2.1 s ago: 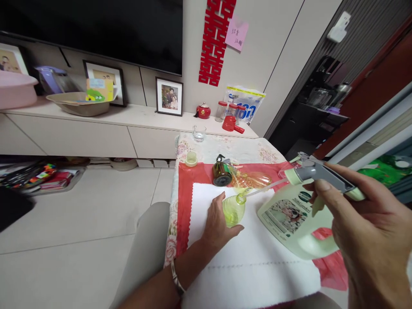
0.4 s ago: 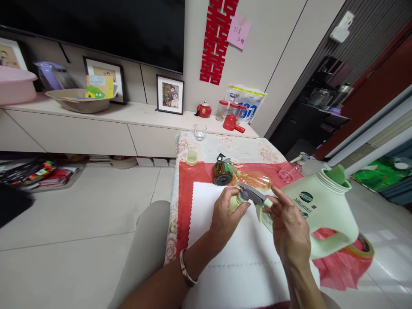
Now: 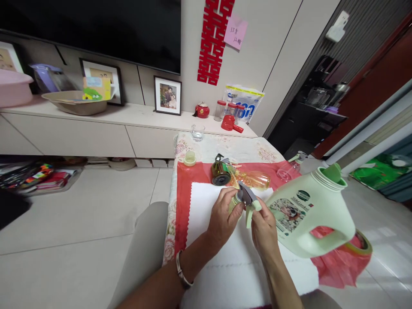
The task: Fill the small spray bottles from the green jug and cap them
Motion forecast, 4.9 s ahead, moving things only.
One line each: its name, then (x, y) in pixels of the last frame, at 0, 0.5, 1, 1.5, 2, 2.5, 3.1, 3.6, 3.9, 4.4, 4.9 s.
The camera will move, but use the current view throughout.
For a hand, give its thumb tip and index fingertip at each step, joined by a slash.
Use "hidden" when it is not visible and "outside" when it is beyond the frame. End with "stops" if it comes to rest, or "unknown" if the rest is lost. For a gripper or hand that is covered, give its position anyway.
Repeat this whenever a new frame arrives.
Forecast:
small yellow-green spray bottle: (236, 205) (233, 206) (235, 216) (233, 217) (232, 216) (233, 217) (233, 217) (233, 216) (233, 217) (228, 213) (227, 214)
gray and green trigger spray head: (248, 197) (244, 196) (244, 196) (240, 193) (239, 190) (239, 191) (241, 191) (240, 191) (242, 192) (242, 191) (246, 192)
left hand: (242, 202)/(242, 193) (238, 201)/(236, 187) (238, 200)/(242, 196) (233, 199)/(239, 195) (234, 200)/(237, 196) (231, 199)/(233, 194) (231, 199)/(234, 194) (231, 198)/(231, 193) (232, 199)/(236, 195) (230, 218)/(232, 194) (228, 226)/(234, 202)
right hand: (249, 205)/(245, 192) (243, 204)/(242, 193) (240, 204)/(241, 195) (238, 205)/(238, 194) (237, 205)/(241, 195) (237, 205)/(240, 195) (234, 205)/(239, 193) (236, 204)/(239, 193) (236, 203)/(239, 194) (233, 201)/(237, 196) (238, 204)/(239, 194)

